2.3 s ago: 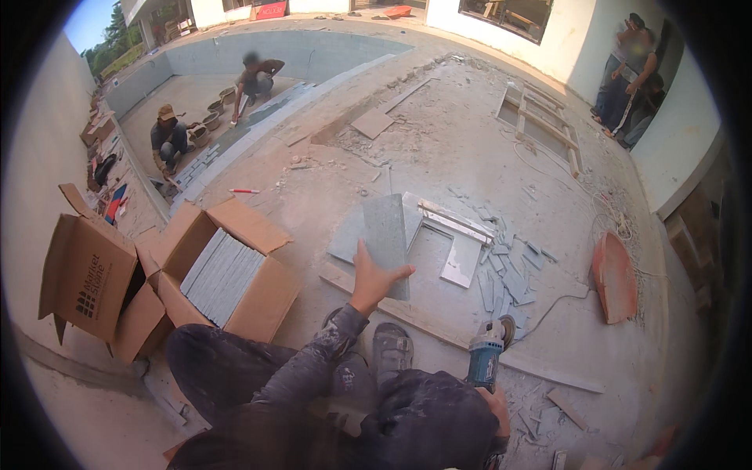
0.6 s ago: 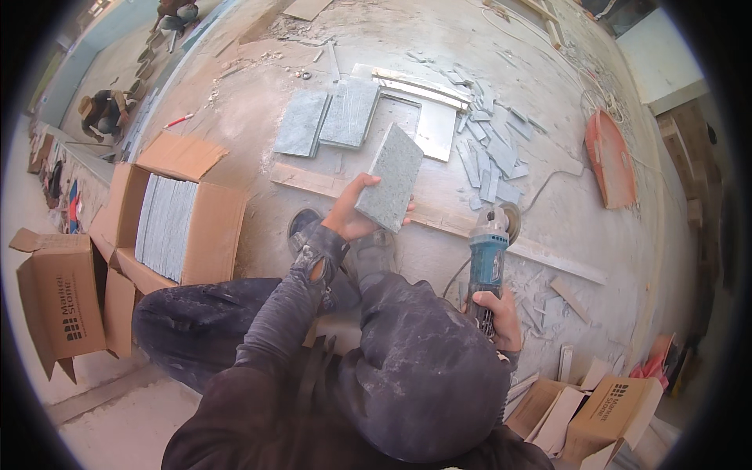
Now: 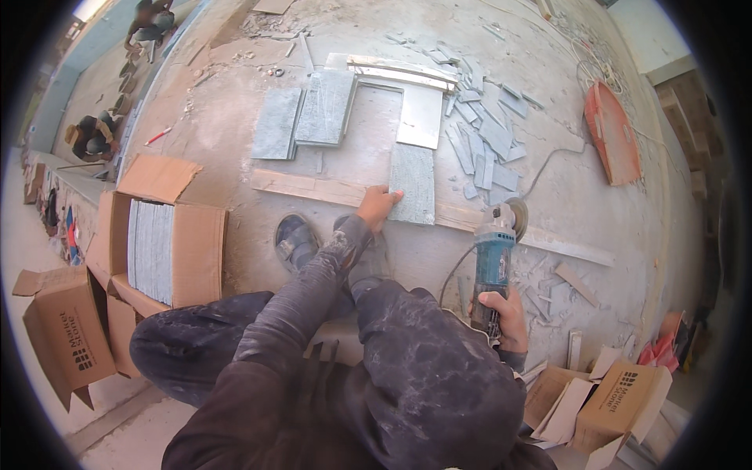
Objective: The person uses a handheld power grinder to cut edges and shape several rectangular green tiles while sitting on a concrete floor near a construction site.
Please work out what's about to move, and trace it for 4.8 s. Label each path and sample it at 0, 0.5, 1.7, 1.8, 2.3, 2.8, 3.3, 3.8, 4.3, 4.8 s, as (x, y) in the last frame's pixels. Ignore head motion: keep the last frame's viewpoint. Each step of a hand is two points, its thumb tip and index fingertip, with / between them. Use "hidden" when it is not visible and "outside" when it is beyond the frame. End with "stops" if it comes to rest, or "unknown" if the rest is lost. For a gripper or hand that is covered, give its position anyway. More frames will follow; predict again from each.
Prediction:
teal angle grinder: (495, 258) (496, 251) (389, 206) (384, 209) (379, 212) (377, 214) (381, 187) (391, 203) (391, 215) (395, 186)
rectangular green stone tile: (412, 183) (399, 188) (464, 214) stops
left hand: (402, 194)/(401, 193) (403, 187)/(393, 181) (372, 220)/(377, 222) (362, 230)/(367, 226) (360, 227)/(362, 222) (362, 219)/(366, 219) (368, 213)/(377, 211) (362, 215)/(370, 215) (365, 217)/(374, 216) (368, 217)/(373, 217)
right hand: (485, 296)/(484, 287) (488, 290)/(484, 286) (378, 239)/(377, 238) (362, 238)/(365, 240) (358, 242)/(361, 245) (357, 242)/(360, 245) (366, 211)/(367, 220) (373, 231)/(375, 235) (375, 243)/(374, 240) (385, 219)/(385, 223)

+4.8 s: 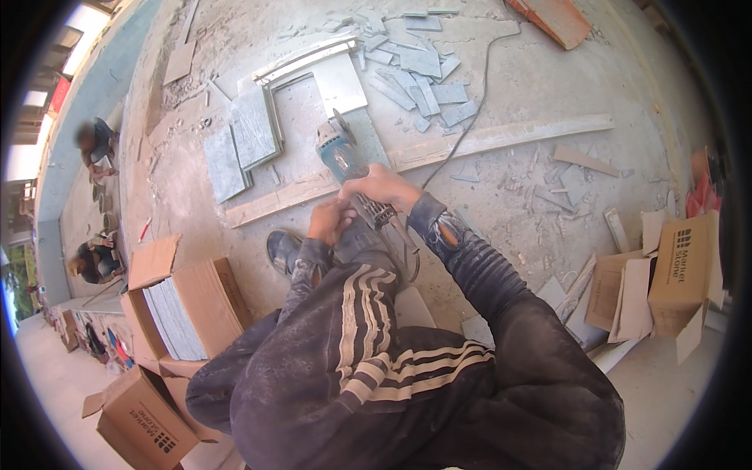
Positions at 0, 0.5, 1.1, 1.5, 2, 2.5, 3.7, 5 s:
teal angle grinder: (342, 159) (365, 190) (353, 155) (378, 190) (354, 148) (332, 154) (421, 228) (428, 180)
rectangular green stone tile: (367, 140) (367, 140) (367, 140) (367, 140) (367, 140) (367, 140) (367, 140) (233, 140)
left hand: (344, 198)/(350, 197) (346, 197)/(352, 196) (345, 195)/(350, 198) (346, 193)/(350, 197) (346, 195)/(350, 198) (341, 201)/(346, 201) (351, 184)/(356, 184) (250, 164)/(246, 167)
right hand: (347, 192)/(352, 196) (365, 225)/(363, 219) (356, 187)/(361, 190) (377, 224)/(377, 218) (354, 179)/(362, 183) (338, 186)/(350, 186) (431, 267)/(430, 249) (441, 222)/(441, 209)

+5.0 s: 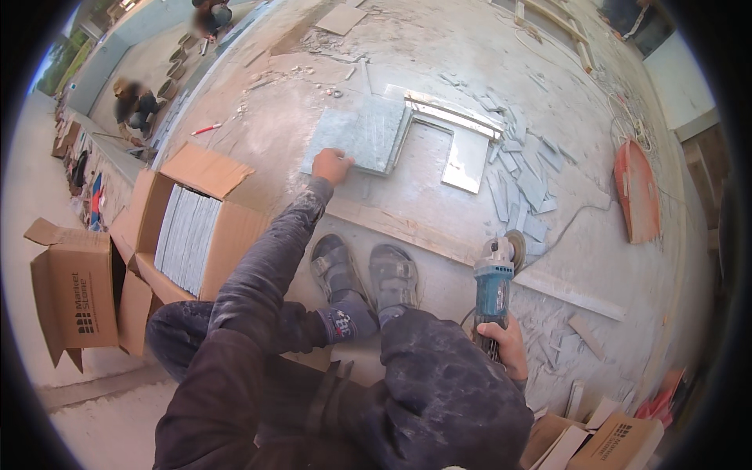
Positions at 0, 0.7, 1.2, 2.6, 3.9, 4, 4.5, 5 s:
rectangular green stone tile: (322, 141) (334, 137) (304, 116) (361, 183) (400, 167) (400, 168) (406, 170) (393, 249)
left hand: (350, 158)/(342, 157) (343, 168)/(317, 140) (271, 146)/(314, 124) (338, 155)/(399, 145) (368, 160)/(370, 154) (369, 160)/(371, 156) (373, 165)/(374, 163) (388, 219)/(413, 217)

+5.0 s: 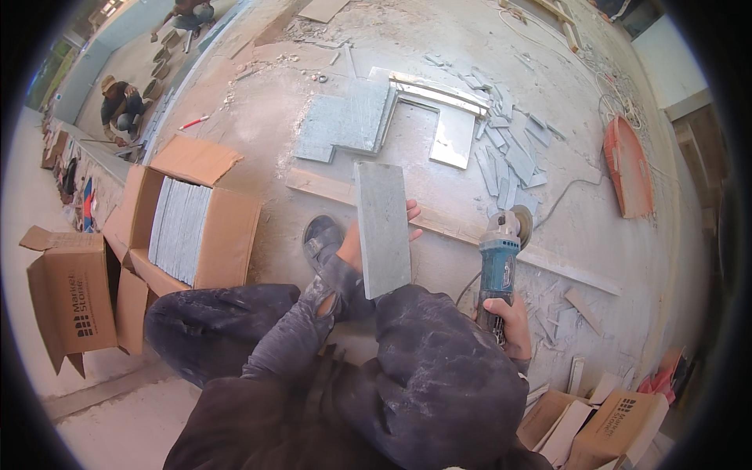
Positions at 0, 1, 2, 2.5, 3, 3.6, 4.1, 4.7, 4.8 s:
teal angle grinder: (498, 266) (511, 267) (455, 235) (418, 219) (419, 226) (424, 194) (426, 219) (432, 198) (435, 191)
rectangular green stone tile: (384, 228) (447, 201) (455, 201) stops
left hand: (377, 196)/(403, 194) (435, 213)/(433, 214) (408, 230)/(413, 231) (396, 225)/(408, 228) (395, 223)/(407, 224) (397, 247)/(406, 236) (394, 247)/(400, 235) (393, 239)/(399, 238) (394, 236)/(400, 233)
right hand: (490, 303)/(488, 295) (499, 303)/(498, 293) (441, 265)/(443, 253) (402, 243)/(403, 251) (399, 247)/(396, 251) (406, 209)/(404, 220) (410, 247)/(409, 248) (414, 219)/(413, 225) (418, 211)/(416, 219)

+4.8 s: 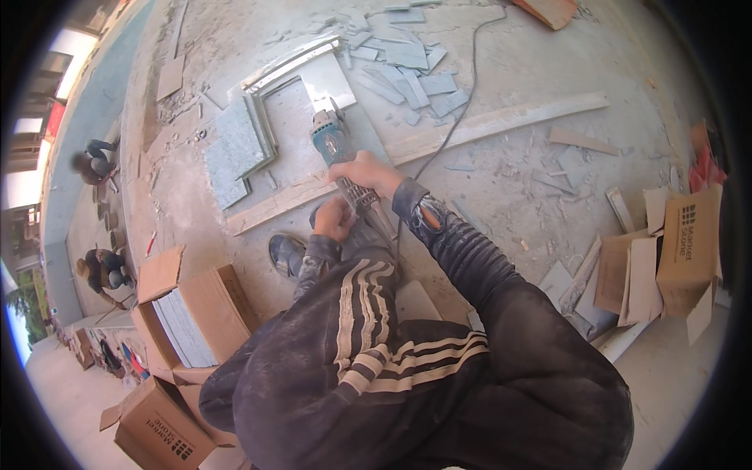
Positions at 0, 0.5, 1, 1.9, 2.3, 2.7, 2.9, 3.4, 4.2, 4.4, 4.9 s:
teal angle grinder: (334, 147) (364, 187) (349, 147) (365, 161) (337, 146) (328, 152) (328, 151) (351, 169) (434, 225) (462, 221) (440, 194)
rectangular green stone tile: (363, 139) (363, 139) (363, 139) (363, 139) (363, 139) (363, 139) (363, 139) (363, 139) (363, 139) (349, 149) (231, 143)
left hand: (349, 204)/(354, 198) (345, 192)/(351, 190) (344, 191)/(352, 190) (345, 190)/(351, 189) (346, 193)/(351, 193) (344, 195)/(349, 194) (345, 196)/(349, 194) (345, 194)/(350, 192) (362, 180)/(360, 180) (348, 184)/(350, 181) (242, 168)/(243, 169)
right hand: (330, 175)/(340, 181) (363, 222)/(362, 217) (346, 175)/(354, 184) (364, 194)/(366, 196) (344, 174)/(356, 173) (341, 180)/(348, 172) (342, 181)/(351, 172) (367, 202)/(373, 186) (447, 266)/(447, 244) (470, 264)/(469, 242) (453, 237)/(451, 220)

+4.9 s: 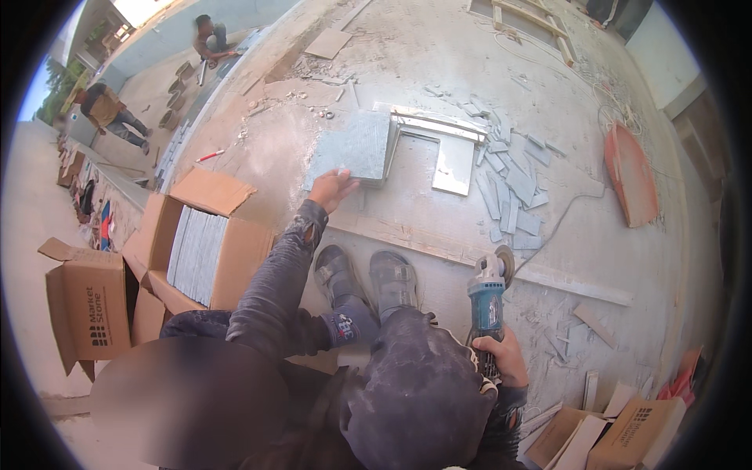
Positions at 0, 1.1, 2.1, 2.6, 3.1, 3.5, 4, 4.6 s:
teal angle grinder: (488, 305) (496, 291) stops
rectangular green stone tile: (318, 162) (328, 161) (352, 185) (368, 185) (369, 201) (372, 206) (388, 190) (388, 192)
left hand: (345, 171)/(340, 170) (341, 191)/(313, 167) (291, 175)/(370, 155) (317, 166)/(390, 156) (323, 179)/(393, 170) (333, 185)/(390, 176) (365, 188)/(365, 181) (365, 189)/(364, 180)
right hand: (478, 341)/(481, 328) (487, 328)/(489, 317) stops

